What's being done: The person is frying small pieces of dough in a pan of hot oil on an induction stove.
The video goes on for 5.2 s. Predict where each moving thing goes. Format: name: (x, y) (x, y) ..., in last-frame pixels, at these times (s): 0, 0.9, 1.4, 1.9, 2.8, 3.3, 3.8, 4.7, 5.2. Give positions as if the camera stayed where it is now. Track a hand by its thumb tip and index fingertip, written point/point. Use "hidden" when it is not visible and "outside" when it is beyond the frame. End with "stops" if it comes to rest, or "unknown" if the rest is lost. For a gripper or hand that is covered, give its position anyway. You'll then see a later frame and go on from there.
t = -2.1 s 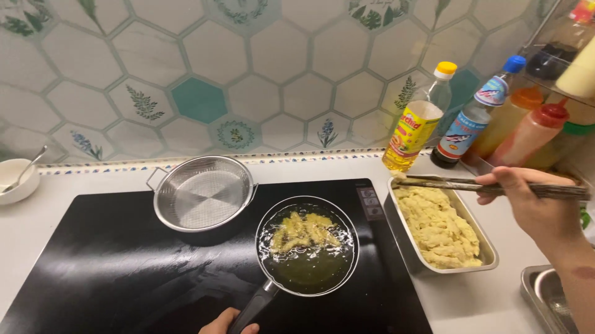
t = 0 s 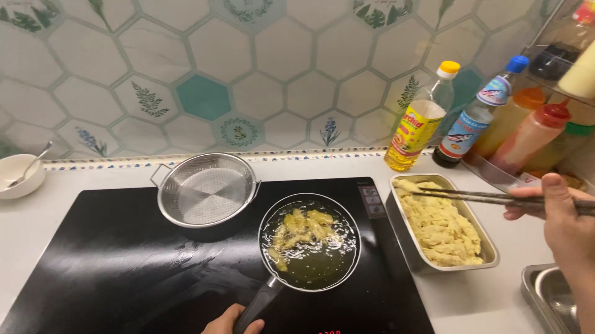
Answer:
long dark chopsticks: (507, 199) (490, 204) (492, 205) (504, 196) (536, 212) (546, 237) (541, 219) (461, 222) (530, 248)
small dough piece: (406, 186) (293, 269) stops
small dough piece: hidden hidden hidden (410, 181) (309, 261) (309, 261) (309, 261) hidden hidden
small dough piece: hidden hidden hidden hidden hidden (464, 233) (462, 206) (311, 258) (311, 258)
right hand: (544, 179)/(512, 198) (500, 190)/(485, 193) (484, 201)/(482, 197) (536, 180)/(510, 194) (539, 196)/(524, 200) (539, 230)/(529, 225) (558, 209)/(544, 219) (466, 213)/(450, 214) (520, 248)/(511, 242)

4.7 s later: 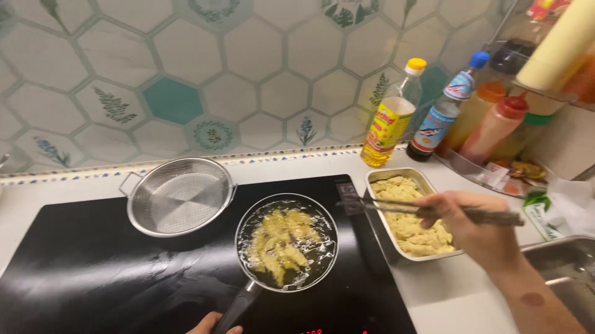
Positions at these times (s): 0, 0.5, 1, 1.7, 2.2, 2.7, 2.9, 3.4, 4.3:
long dark chopsticks: (432, 211) (497, 231) (492, 220) (368, 237) (491, 206) (472, 220) (487, 213) (456, 190) (307, 212)
small dough piece: hidden hidden (409, 223) (308, 250) hidden hidden hidden hidden hidden
small dough piece: hidden hidden hidden hidden hidden (410, 225) (415, 218) (353, 186) (247, 228)
right hand: (437, 201)/(423, 203) (488, 232)/(480, 227) (469, 216)/(463, 219) (374, 225)/(364, 230) (487, 193)/(476, 197) (466, 211)/(464, 217) (482, 194)/(478, 205) (468, 173)/(450, 188) (301, 214)/(300, 211)

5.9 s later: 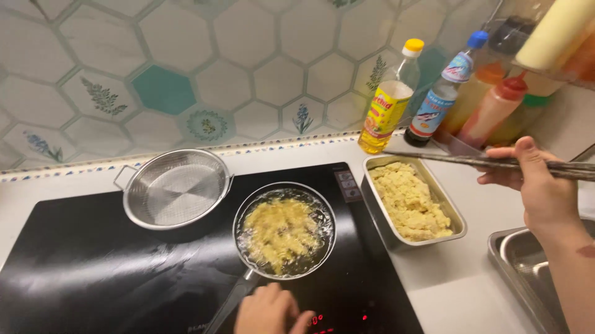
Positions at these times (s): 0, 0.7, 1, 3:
long dark chopsticks: (493, 163) (477, 188) (489, 176) (481, 183)
right hand: (531, 138)/(496, 154) (481, 172)/(471, 180) (514, 156)/(494, 173) (500, 161)/(481, 179)

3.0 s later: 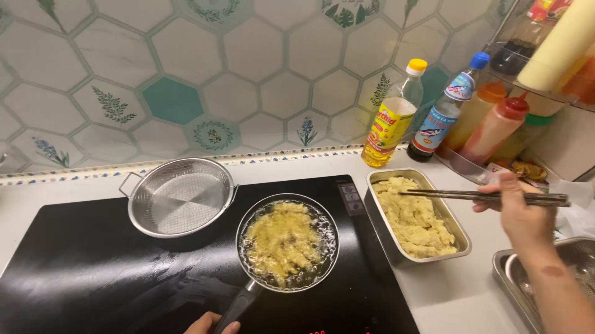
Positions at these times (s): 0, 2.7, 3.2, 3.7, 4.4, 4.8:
long dark chopsticks: (483, 196) hidden (352, 244) (374, 227) (464, 206) (479, 190)
small dough piece: hidden hidden hidden hidden (400, 195) (403, 178)
left hand: (242, 319)/(227, 327) (236, 321)/(225, 323) (235, 323)/(222, 327) (235, 324)/(225, 327) (255, 304)/(242, 307) (235, 322)/(221, 325)

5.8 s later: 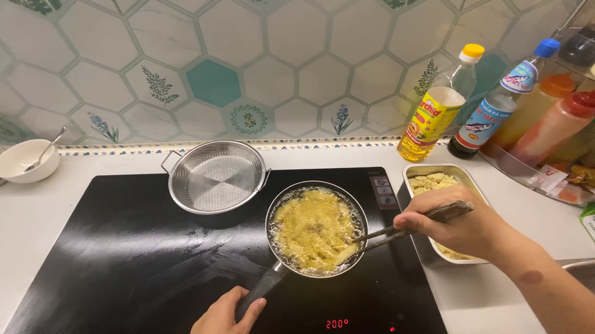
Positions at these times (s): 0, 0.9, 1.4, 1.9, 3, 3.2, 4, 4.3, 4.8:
long dark chopsticks: (412, 225) (466, 201) (570, 231) (568, 211) (421, 231) (416, 238) (435, 244) (425, 238) (435, 239)
right hand: (396, 227)/(402, 224) (498, 183)/(471, 194) (582, 200)/(565, 212) outside/(565, 205) (419, 212)/(414, 220) (415, 221)/(410, 229) (455, 228)/(433, 235) (448, 222)/(426, 229) (463, 224)/(438, 231)

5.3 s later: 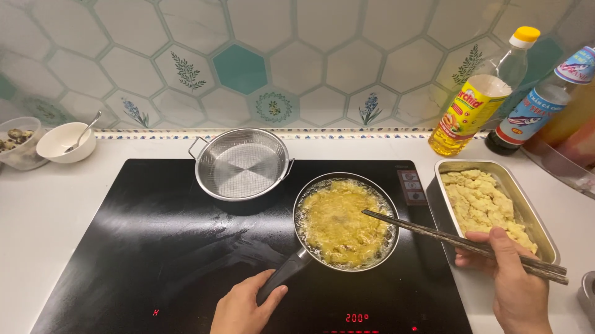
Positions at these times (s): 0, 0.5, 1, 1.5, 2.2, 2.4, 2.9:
long dark chopsticks: (465, 243) (461, 245) (468, 252) (423, 260) (354, 252) (354, 249) (376, 224)
right hand: (499, 230)/(469, 237) (493, 233)/(463, 238) (500, 242)/(470, 246) (450, 245)/(425, 251) (346, 261)/(345, 251) (349, 253)/(349, 249) (381, 216)/(371, 220)

